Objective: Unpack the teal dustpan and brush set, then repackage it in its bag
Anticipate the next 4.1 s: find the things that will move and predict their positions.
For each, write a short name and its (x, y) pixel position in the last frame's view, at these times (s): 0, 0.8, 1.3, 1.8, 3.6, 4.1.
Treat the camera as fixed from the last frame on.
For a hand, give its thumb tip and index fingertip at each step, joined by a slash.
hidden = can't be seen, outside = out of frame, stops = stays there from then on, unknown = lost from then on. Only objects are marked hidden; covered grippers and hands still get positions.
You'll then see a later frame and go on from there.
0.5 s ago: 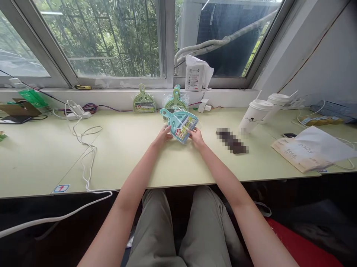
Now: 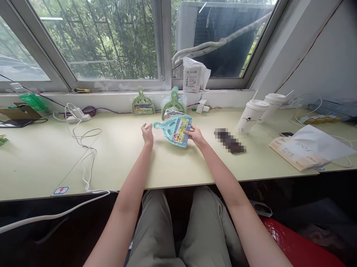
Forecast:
teal dustpan: (175, 130) (181, 126) (166, 132) (185, 140) (168, 140) (169, 140)
teal hand brush: (174, 129) (180, 126) (166, 132) (178, 142) (202, 140) (202, 140)
colorful label card: (182, 131) (186, 129) (189, 127) (215, 129) stops
clear plastic bag: (165, 126) (126, 136) stops
left hand: (153, 124)/(150, 123) (144, 125)/(137, 122) (155, 126)/(159, 129) (173, 130)/(174, 136) (155, 129)/(159, 131) (154, 129)/(159, 131)
right hand: (182, 132)/(184, 127) (187, 129)/(191, 126) (191, 128)/(190, 130) (178, 132)/(177, 133) unknown

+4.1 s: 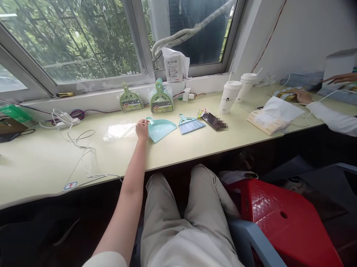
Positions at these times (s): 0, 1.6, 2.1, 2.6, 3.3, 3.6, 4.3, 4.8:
teal dustpan: (160, 129) (161, 129) (158, 125) (161, 134) (169, 133) (170, 135) (151, 115) (155, 124)
teal hand brush: (190, 125) (190, 125) (187, 124) (170, 130) (168, 132) (170, 134) (151, 115) (155, 124)
left hand: (145, 121)/(150, 123) (150, 126)/(151, 126) (147, 122)/(149, 123) (155, 123)/(157, 126) (164, 125)/(165, 125) (166, 126)/(166, 126) (148, 120)/(149, 117) (148, 121)/(149, 125)

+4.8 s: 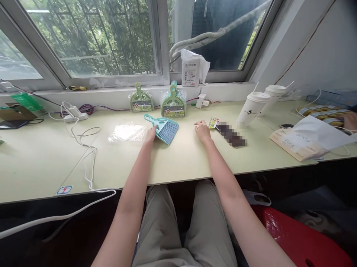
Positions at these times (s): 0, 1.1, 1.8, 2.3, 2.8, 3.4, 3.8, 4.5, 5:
teal dustpan: (165, 129) (165, 134) (170, 123) (170, 123) (175, 123) (176, 126) (178, 127) (175, 128) (172, 125)
teal hand brush: (165, 129) (164, 133) (170, 123) (169, 122) (173, 123) (175, 127) (177, 127) (173, 128) (170, 125)
colorful label card: (213, 123) (196, 132) (174, 129) (176, 128) (179, 127) (181, 128) (183, 129) (181, 129) (176, 128)
clear plastic bag: (128, 133) (128, 133) (128, 133) (128, 133) (128, 133) (146, 128) (147, 126) (143, 128) (151, 119)
left hand: (158, 125)/(158, 129) (157, 130)/(149, 125) (172, 127)/(169, 125) (170, 129)/(166, 123) (159, 120)/(157, 118) (157, 130)/(157, 129) (153, 133)/(155, 133) (152, 133)/(153, 133) (160, 124)/(163, 124)
right hand: (197, 127)/(195, 125) (197, 129)/(199, 124) (169, 131)/(174, 123) (178, 126)/(184, 117) (180, 126)/(181, 124) (183, 128)/(183, 126) (184, 129)/(184, 127) (181, 130)/(181, 127) (176, 128)/(177, 125)

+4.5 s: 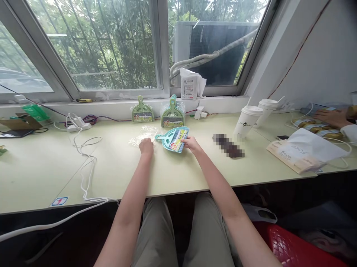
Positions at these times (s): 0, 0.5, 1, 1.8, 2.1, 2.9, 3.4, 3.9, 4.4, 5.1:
teal dustpan: (173, 139) (171, 136) (171, 131) (176, 131) (173, 132) (174, 133) (173, 131) (175, 127) (177, 126) (179, 126)
teal hand brush: (172, 139) (169, 136) (170, 131) (174, 130) (172, 131) (173, 132) (172, 130) (174, 126) (175, 125) (177, 124)
colorful label card: (179, 140) (175, 139) (176, 135) (182, 134) (179, 135) (181, 135) (178, 134) (180, 133) (181, 132) (183, 132)
clear plastic bag: (143, 138) (151, 131) (145, 123) (143, 115) (144, 117) (147, 124) (159, 129) (166, 124) (173, 126) (177, 127)
left hand: (152, 143)/(153, 143) (159, 135)/(162, 135) (153, 128)/(145, 125) (147, 134)/(141, 122) (147, 133)/(145, 123) (151, 132)/(153, 126) (166, 136)/(170, 134) (168, 133)/(174, 132) (174, 135)/(177, 132) (176, 139)/(178, 135)
right hand: (180, 140)/(180, 138) (175, 138)/(176, 136) (176, 135)/(178, 134) (181, 133)/(183, 131) (180, 134)/(180, 132) (181, 136)/(182, 133) (178, 135)/(180, 133) (179, 132)/(182, 131) (181, 132)/(183, 130) (185, 131)/(185, 130)

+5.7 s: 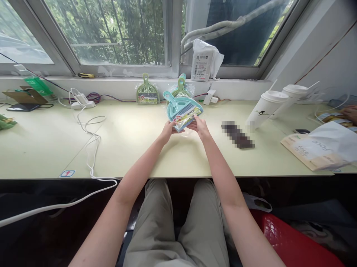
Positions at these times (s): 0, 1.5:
right hand: (194, 115)/(191, 118) (199, 118)/(199, 117)

